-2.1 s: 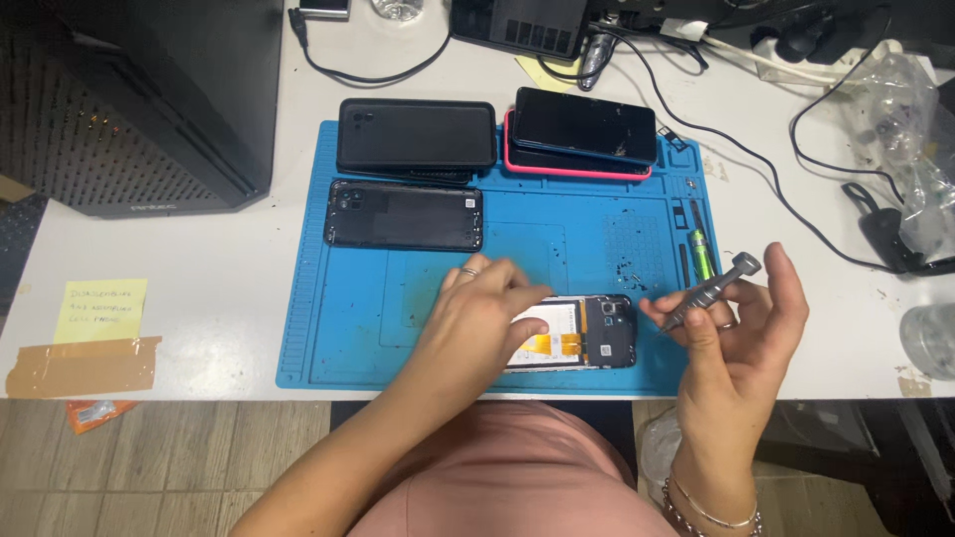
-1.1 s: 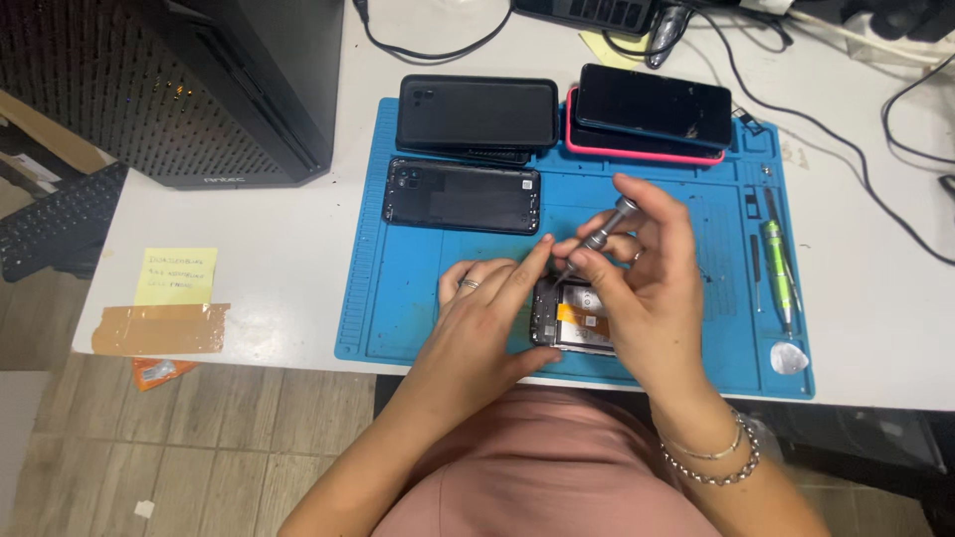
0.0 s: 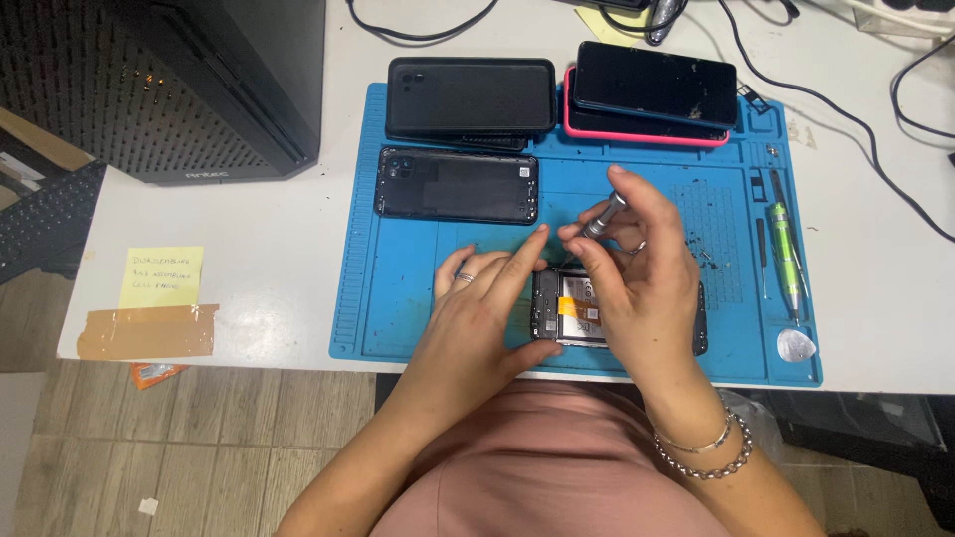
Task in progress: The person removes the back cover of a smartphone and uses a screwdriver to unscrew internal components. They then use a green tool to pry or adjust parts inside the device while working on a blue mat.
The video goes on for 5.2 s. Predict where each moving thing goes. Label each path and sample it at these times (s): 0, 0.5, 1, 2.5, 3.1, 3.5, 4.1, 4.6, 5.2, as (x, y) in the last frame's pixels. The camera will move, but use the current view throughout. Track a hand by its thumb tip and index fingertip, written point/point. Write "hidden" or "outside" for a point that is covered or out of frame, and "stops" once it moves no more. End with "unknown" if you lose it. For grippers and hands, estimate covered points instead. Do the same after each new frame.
gray metal precision screwdriver: (597, 227) (581, 229) stops
left hand: (559, 355)/(542, 231) (561, 353)/(539, 225) (561, 355)/(538, 227) (461, 263)/(470, 234) (527, 289)/(532, 235) (560, 347)/(545, 234) (557, 346)/(550, 282) stops
right hand: (573, 240)/(613, 177) (581, 240)/(591, 176) (586, 239)/(594, 175) (575, 246)/(603, 175) (609, 256)/(597, 174) (576, 253)/(594, 183) (586, 245)/(584, 182) (559, 252)/(584, 181) (565, 244)/(602, 181)

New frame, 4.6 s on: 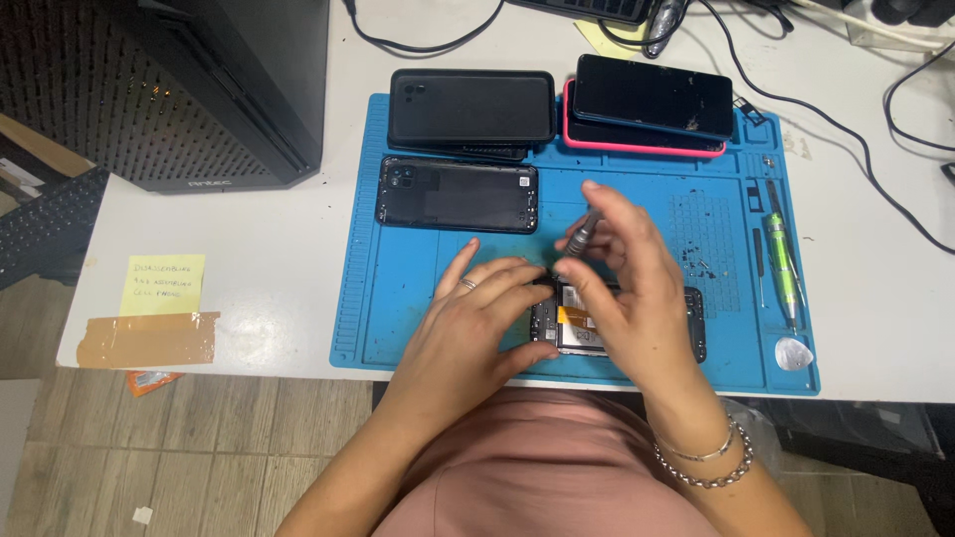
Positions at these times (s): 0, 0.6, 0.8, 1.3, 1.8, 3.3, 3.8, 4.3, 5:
right hand: (561, 261)/(585, 192) (566, 254)/(603, 192) (586, 258)/(591, 201) (558, 263)/(597, 193) (572, 260)/(599, 191) (570, 263)/(612, 192) (578, 261)/(618, 193) (578, 263)/(614, 195) (584, 258)/(607, 197)

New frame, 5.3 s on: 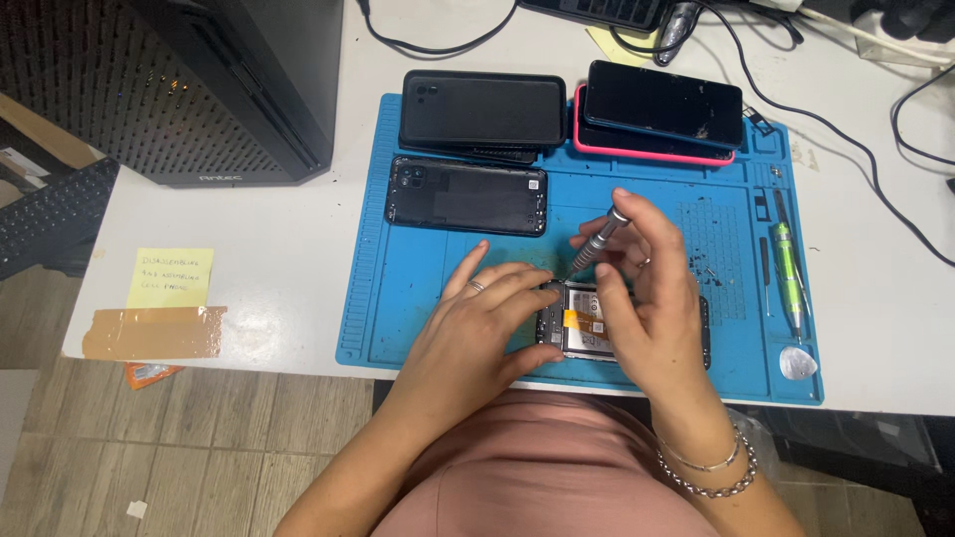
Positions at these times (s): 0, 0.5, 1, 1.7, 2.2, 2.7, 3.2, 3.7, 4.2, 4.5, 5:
gray metal precision screwdriver: (595, 243) (596, 242) (600, 240) (606, 237) (599, 225) (601, 225) (587, 223) (596, 226) (592, 240) stops
right hand: (603, 266)/(616, 198) (614, 261)/(616, 195) (586, 259)/(624, 192) (592, 253)/(637, 188) (584, 244)/(623, 168) (585, 243)/(626, 168) (563, 241)/(604, 161) (572, 246)/(616, 173) (590, 261)/(611, 196) (564, 276)/(614, 197) (621, 264)/(621, 200)

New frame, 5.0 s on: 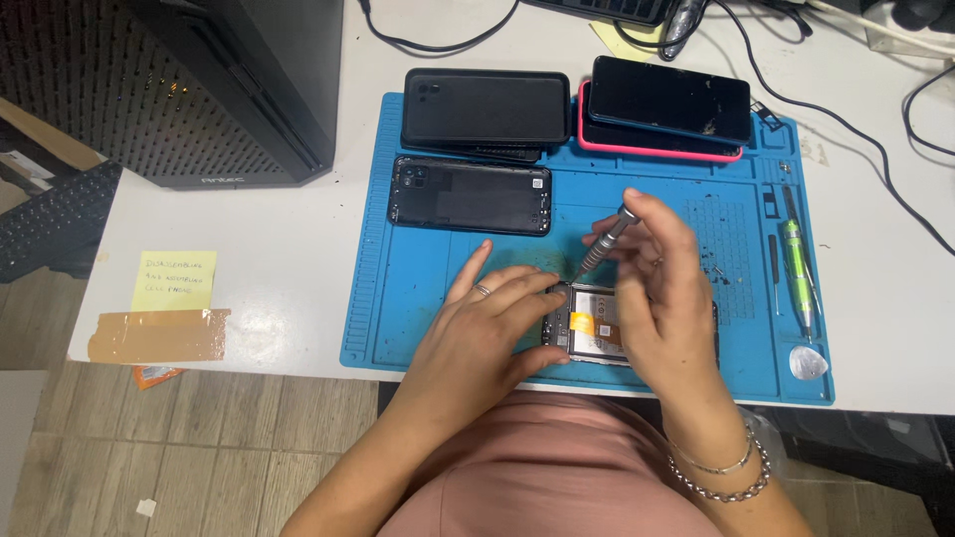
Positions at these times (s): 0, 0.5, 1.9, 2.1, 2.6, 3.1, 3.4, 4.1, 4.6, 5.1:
gray metal precision screwdriver: (604, 243) (611, 241) (609, 244) (610, 243) (610, 244) (607, 245) (600, 246) (606, 249) (590, 267) (584, 267)
right hand: (628, 264)/(627, 199) (598, 263)/(640, 195) (598, 262)/(637, 200) (598, 263)/(638, 200) (598, 263)/(640, 199) (597, 265)/(636, 203) (615, 263)/(620, 205) (602, 267)/(630, 208) (579, 290)/(614, 221) (575, 292)/(601, 224)

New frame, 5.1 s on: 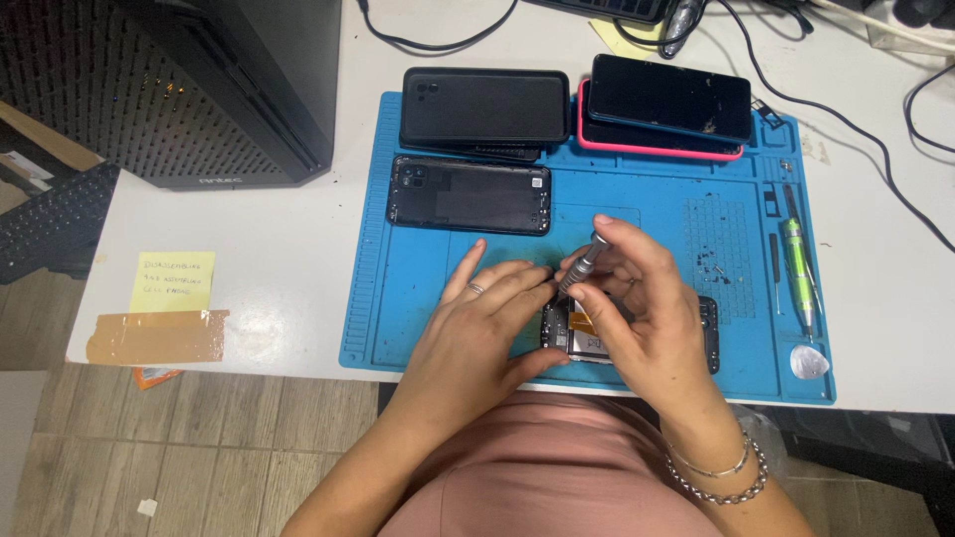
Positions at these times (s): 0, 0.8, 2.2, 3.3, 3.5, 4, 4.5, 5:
right hand: (574, 291)/(600, 223) (561, 293)/(586, 228) (584, 295)/(579, 239) (562, 300)/(586, 231) (553, 309)/(584, 235) (554, 312)/(586, 237) (566, 300)/(583, 236) (574, 293)/(595, 228)

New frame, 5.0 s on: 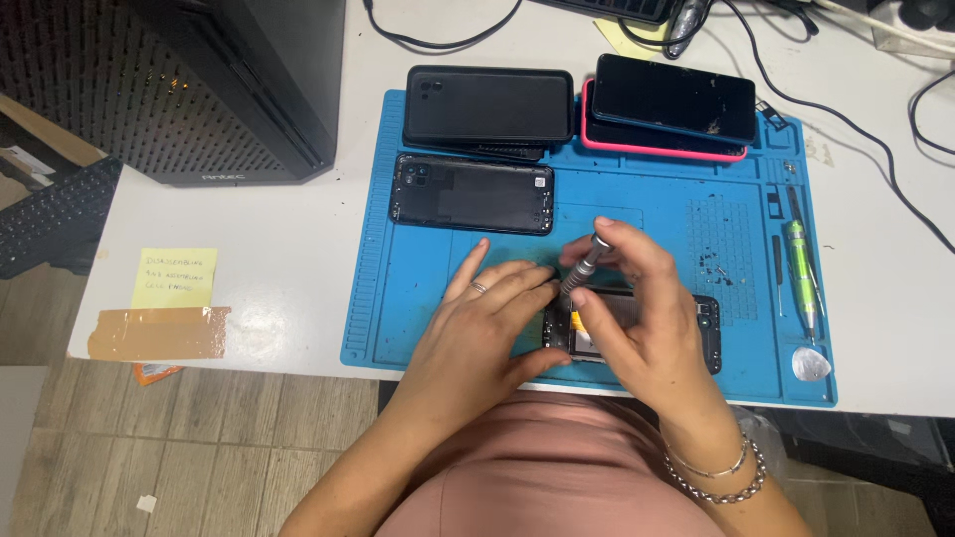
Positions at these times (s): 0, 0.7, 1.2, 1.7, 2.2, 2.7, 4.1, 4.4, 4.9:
gray metal precision screwdriver: (582, 268) (583, 268) (573, 278) (574, 277) (579, 276) (577, 276) (598, 273) (595, 271) (765, 254)
right hand: (578, 293)/(599, 228) (585, 290)/(601, 228) (560, 309)/(578, 242) (576, 300)/(582, 243) (582, 297)/(592, 238) (589, 291)/(590, 242) (603, 292)/(619, 232) (590, 295)/(618, 236) (730, 280)/(865, 225)

